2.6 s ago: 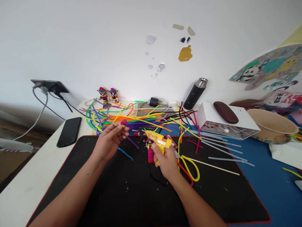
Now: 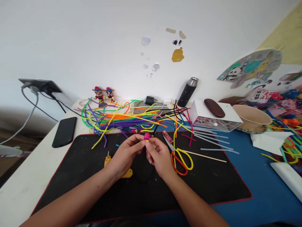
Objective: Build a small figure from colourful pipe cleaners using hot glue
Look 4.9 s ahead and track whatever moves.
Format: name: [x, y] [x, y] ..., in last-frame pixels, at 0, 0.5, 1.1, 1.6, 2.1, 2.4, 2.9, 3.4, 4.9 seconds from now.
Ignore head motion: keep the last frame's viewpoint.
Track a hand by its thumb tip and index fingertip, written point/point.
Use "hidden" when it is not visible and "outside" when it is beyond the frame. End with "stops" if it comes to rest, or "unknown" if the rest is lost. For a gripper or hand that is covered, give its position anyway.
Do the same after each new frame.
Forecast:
pink pipe cleaner arm with yellow and blue cuff: [147, 137] [149, 138] [149, 138] [156, 138] [157, 143] [156, 145] [156, 146] [146, 145] [140, 144]
pink pipe cleaner figure: [147, 145] [147, 145] [147, 145] [147, 145] [149, 146] [149, 146] [145, 144] [137, 139] [137, 141]
left hand: [147, 141]/[145, 140] [150, 140]/[147, 142] [151, 141]/[147, 143] [145, 141]/[143, 138] [150, 137]/[148, 136] [150, 138]/[147, 136] [148, 137]/[144, 133] [140, 131]/[138, 127] [141, 135]/[139, 131]
right hand: [146, 141]/[146, 144] [150, 142]/[149, 147] [151, 142]/[149, 143] [159, 139]/[157, 142] [160, 144]/[159, 148] [158, 146]/[158, 150] [158, 146]/[158, 151] [146, 145]/[149, 149] [141, 146]/[144, 149]

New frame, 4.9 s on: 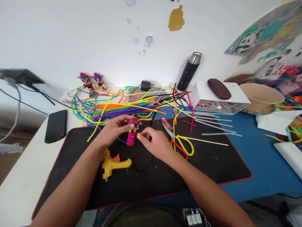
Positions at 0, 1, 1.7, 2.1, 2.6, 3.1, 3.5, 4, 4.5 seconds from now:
right hand: [138, 137]/[141, 139] [138, 137]/[141, 138] [138, 136]/[141, 138] [138, 136]/[141, 137] [138, 136]/[140, 134] stops

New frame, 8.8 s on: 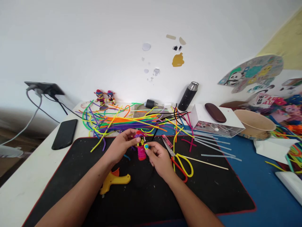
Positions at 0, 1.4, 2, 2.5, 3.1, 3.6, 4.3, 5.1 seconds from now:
pink pipe cleaner arm with yellow and blue cuff: [146, 146] [145, 148] [145, 147] [143, 148] [118, 145] [132, 145] [146, 149] [146, 150]
pink pipe cleaner figure: [141, 146] [141, 147] [142, 147] [140, 146] [125, 145] [134, 145] [141, 149] [141, 148]
left hand: [142, 139]/[139, 134] [144, 140]/[140, 135] [144, 141]/[140, 135] [140, 139]/[139, 133] [121, 135]/[128, 128] [130, 135]/[132, 130] [142, 141]/[139, 135] [144, 143]/[140, 137]
right hand: [145, 148]/[144, 146] [146, 148]/[143, 149] [145, 147]/[144, 149] [146, 147]/[142, 148] [146, 148]/[146, 153] [148, 147]/[149, 157] [147, 147]/[144, 148] [146, 148]/[145, 150]

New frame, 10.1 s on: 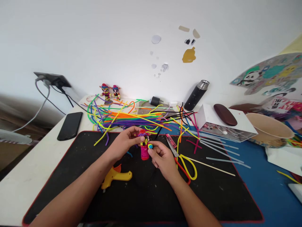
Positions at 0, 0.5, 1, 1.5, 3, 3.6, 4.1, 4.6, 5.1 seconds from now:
pink pipe cleaner arm with yellow and blue cuff: [151, 146] [151, 146] [149, 140] [149, 141] [151, 146] [149, 144] [148, 141] [150, 143] [150, 143]
pink pipe cleaner arm with yellow and blue cuff: hidden hidden hidden hidden [139, 131] [139, 131] [132, 129] [137, 132] [141, 138]
left hand: [147, 139]/[143, 132] [147, 138]/[144, 132] [144, 135]/[140, 129] [145, 135]/[141, 130] [137, 130]/[139, 130] [137, 131]/[137, 131] [136, 130]/[133, 129] [138, 132]/[139, 129] [144, 135]/[147, 127]
right hand: [148, 148]/[147, 144] [149, 148]/[147, 143] [150, 146]/[148, 145] [148, 148]/[147, 148] [148, 152]/[150, 155] [147, 150]/[149, 155] [145, 148]/[148, 153] [153, 149]/[152, 150] [172, 142]/[173, 142]

